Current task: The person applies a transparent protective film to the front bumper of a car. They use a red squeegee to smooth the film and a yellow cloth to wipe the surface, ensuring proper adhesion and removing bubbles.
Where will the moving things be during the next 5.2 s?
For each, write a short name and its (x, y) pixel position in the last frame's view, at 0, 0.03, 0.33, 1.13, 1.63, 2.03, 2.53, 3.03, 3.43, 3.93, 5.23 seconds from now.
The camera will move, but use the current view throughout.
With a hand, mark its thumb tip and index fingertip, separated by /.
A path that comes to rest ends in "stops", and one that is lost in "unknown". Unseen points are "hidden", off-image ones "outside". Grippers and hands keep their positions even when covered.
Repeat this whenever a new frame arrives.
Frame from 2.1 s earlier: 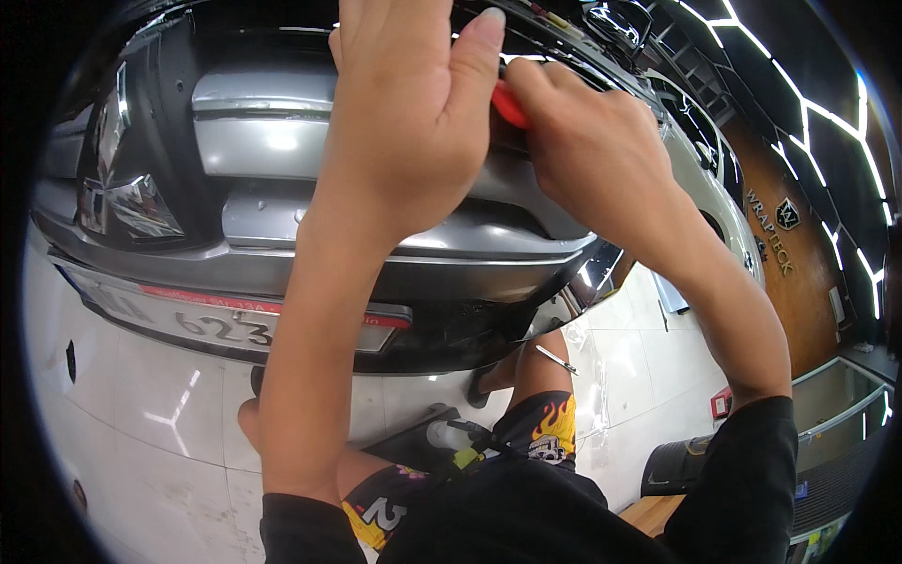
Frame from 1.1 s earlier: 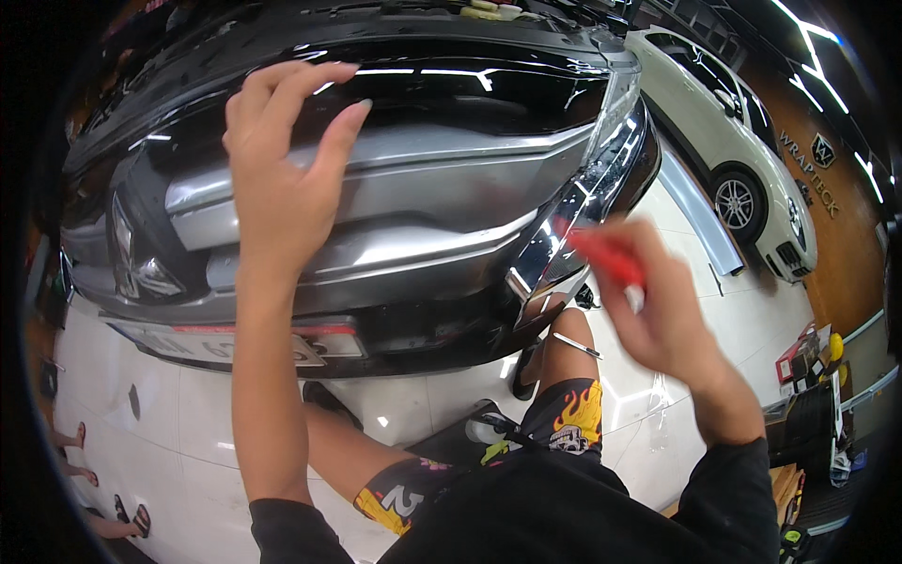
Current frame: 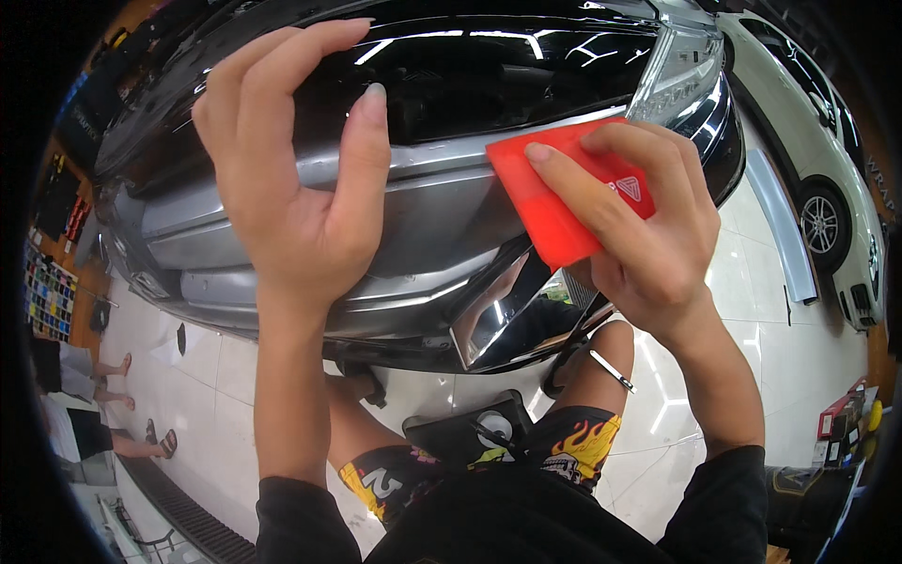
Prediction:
red squeegee: (567, 190) (563, 187) (551, 171) (595, 249) (534, 199) (492, 164) (478, 211) (554, 177) (545, 161) (577, 155) (607, 153)
left hand: (359, 104)/(352, 33) (359, 104)/(349, 31) (365, 102)/(347, 16) (365, 86)/(349, 2) (375, 82)/outside (357, 72)/outside (308, 85)/(280, 17) (299, 98)/(270, 28) (301, 92)/(279, 24) (294, 96)/(269, 31) (294, 102)/(265, 34)
right hand: (589, 218)/(548, 153) (586, 214)/(544, 149) (581, 190)/(554, 130) (620, 205)/(585, 195) (579, 149)/(549, 149) (518, 119)/(474, 147) (484, 196)/(455, 196) (572, 160)/(540, 158) (562, 142)/(528, 150) (592, 137)/(558, 144) (621, 142)/(585, 154)

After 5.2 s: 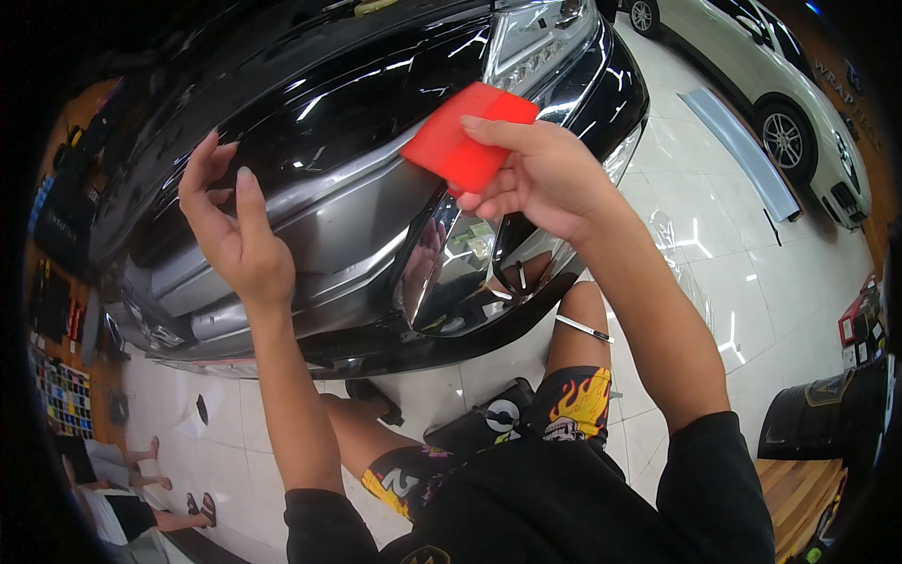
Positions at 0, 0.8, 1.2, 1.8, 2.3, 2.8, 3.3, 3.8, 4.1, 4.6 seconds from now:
red squeegee: (469, 135) (507, 125) (499, 123) (426, 171) (382, 168) (435, 173) (363, 182) (359, 250) (377, 239) (446, 202)
left hand: (242, 173)/(213, 134) (234, 175)/(203, 137) (243, 174)/(206, 135) (244, 173)/(209, 134) (226, 163)/(203, 125) (219, 170)/(198, 135) (200, 182)/(183, 143) (192, 187)/(181, 145) (193, 189)/(181, 148) (193, 197)/(178, 153)
right hand: (471, 123)/(458, 142) (509, 104)/(500, 116) (503, 110)/(493, 127) (433, 148)/(419, 167) (381, 145)/(379, 154) (439, 154)/(435, 163) (355, 162)/(355, 168) (351, 232)/(355, 235) (389, 210)/(375, 222) (453, 175)/(440, 168)

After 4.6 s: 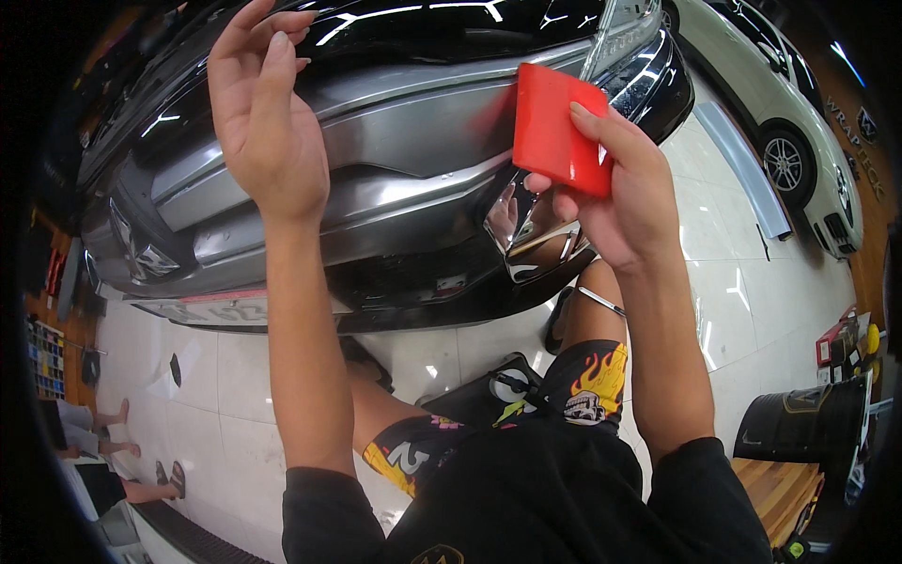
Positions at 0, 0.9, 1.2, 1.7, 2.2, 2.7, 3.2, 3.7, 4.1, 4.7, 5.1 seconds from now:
red squeegee: (561, 130) (492, 169) (536, 105) (529, 124) (532, 181) (456, 66) (449, 48) (462, 58) (378, 181) (387, 130) (395, 158)
left hand: (264, 51)/(261, 1) (281, 49)/outside (281, 49)/outside (276, 59)/(267, 4) (289, 76)/(273, 17) (290, 71)/(271, 15) (293, 71)/(276, 16) (301, 94)/(270, 37) (285, 102)/(239, 49) (280, 106)/(237, 50) (293, 95)/(250, 42)
right hand: (587, 103)/(553, 99) (525, 127)/(491, 116) (581, 81)/(546, 79) (545, 81)/(513, 83) (573, 108)/(565, 99) (497, 24)/(501, 0) (502, 14)/outside outside (532, 35)/(504, 22) (538, 15)/outside (558, 57)/(529, 35)

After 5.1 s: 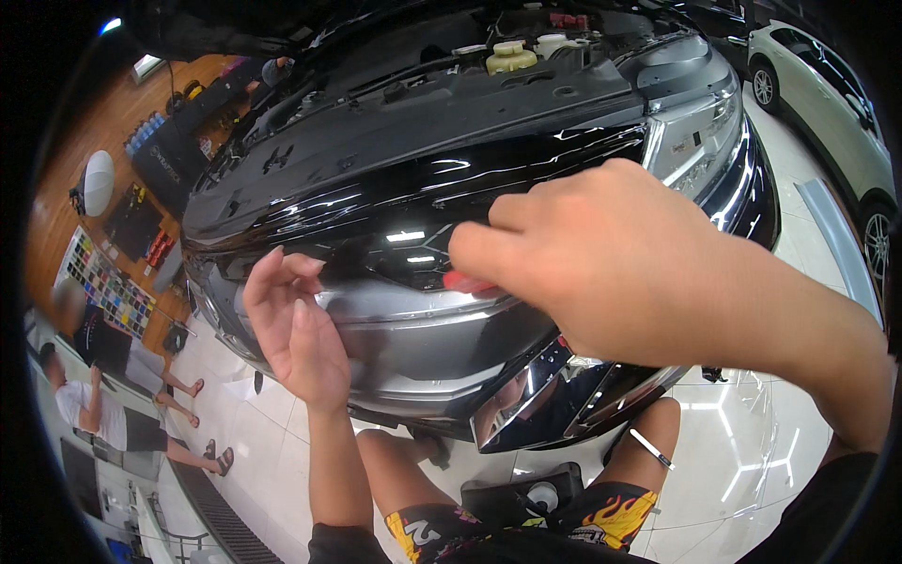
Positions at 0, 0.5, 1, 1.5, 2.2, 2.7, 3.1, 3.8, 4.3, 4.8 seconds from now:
red squeegee: (467, 282) (479, 260) (491, 239) (546, 511) (617, 550) stops
left hand: (302, 318)/(271, 250) (303, 314)/(274, 246) (299, 315)/(270, 248) (312, 310)/(287, 245) (325, 289)/(308, 234) (321, 282)/(305, 231) (303, 296)/(283, 234) (287, 316)/(263, 255) (296, 319)/(270, 259) (307, 319)/(288, 261)
right hand: (547, 275)/(507, 257) (546, 271)/(510, 246) (533, 259)/(520, 238) outside (732, 496)/(756, 471) (759, 433)/(782, 401) (772, 411)/(792, 377) (781, 364)/(797, 330) (783, 356)/(801, 322) (651, 451)/(666, 426)

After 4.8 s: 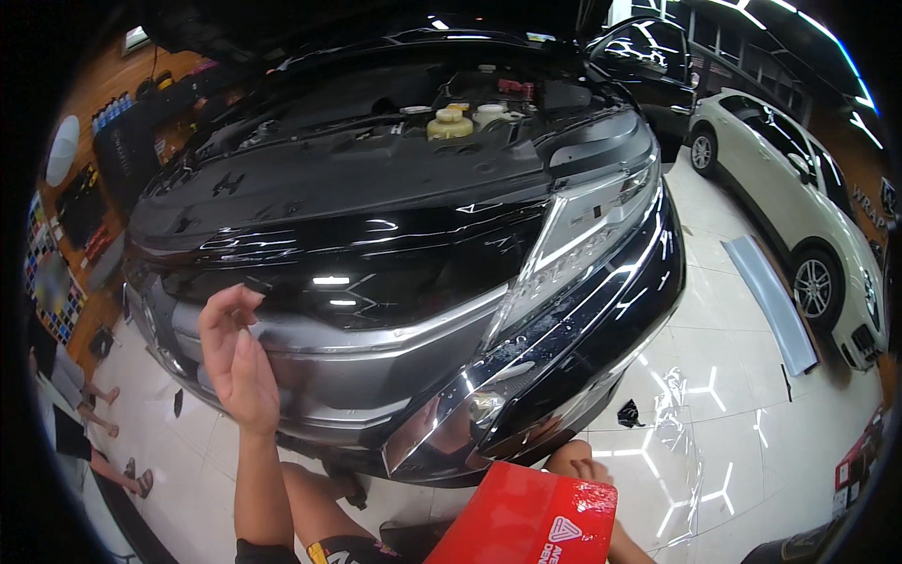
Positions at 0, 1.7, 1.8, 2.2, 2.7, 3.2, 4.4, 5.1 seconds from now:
red squeegee: (531, 520) (564, 244) (562, 241) (558, 221) (564, 231) (561, 231) (561, 250) (575, 220)
left hand: (243, 342)/(231, 287) (525, 191)/(515, 188) (526, 192)/(516, 188) (539, 187)/(527, 183) (531, 189)/(515, 182) (534, 194)/(514, 188) (523, 201)/(502, 200) (530, 205)/(510, 195)
right hand: (563, 489)/(577, 466) (587, 251)/(572, 233) (589, 248)/(573, 231) (599, 213)/(574, 205) (599, 234)/(575, 214) (600, 230)/(575, 215) (598, 252)/(569, 229) (605, 229)/(583, 214)

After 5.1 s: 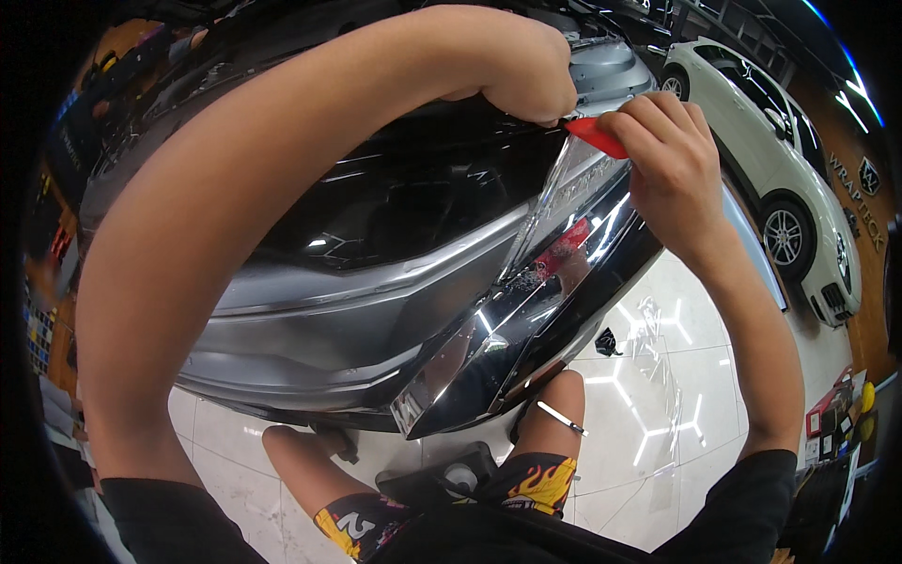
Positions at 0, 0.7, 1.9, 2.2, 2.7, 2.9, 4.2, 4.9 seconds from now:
red squeegee: (596, 135) (567, 138) outside outside stops
yellow cloth: hidden hidden hidden hidden (452, 516) (454, 505) (129, 339) (304, 308)
left hand: (541, 119)/(516, 109) (545, 104)/(518, 102) (382, 488)/(384, 486) (383, 491)/(383, 480) (406, 504)/(406, 500) (429, 515)/(431, 510) (162, 255)/(149, 215) (339, 269)/(303, 183)
right hand: (621, 149)/(603, 131) (609, 151)/(584, 134) outside (497, 502)/(494, 493) (500, 517)/(504, 511) (457, 491)/(465, 464) (440, 474)/(447, 463) (445, 467)/(451, 457)

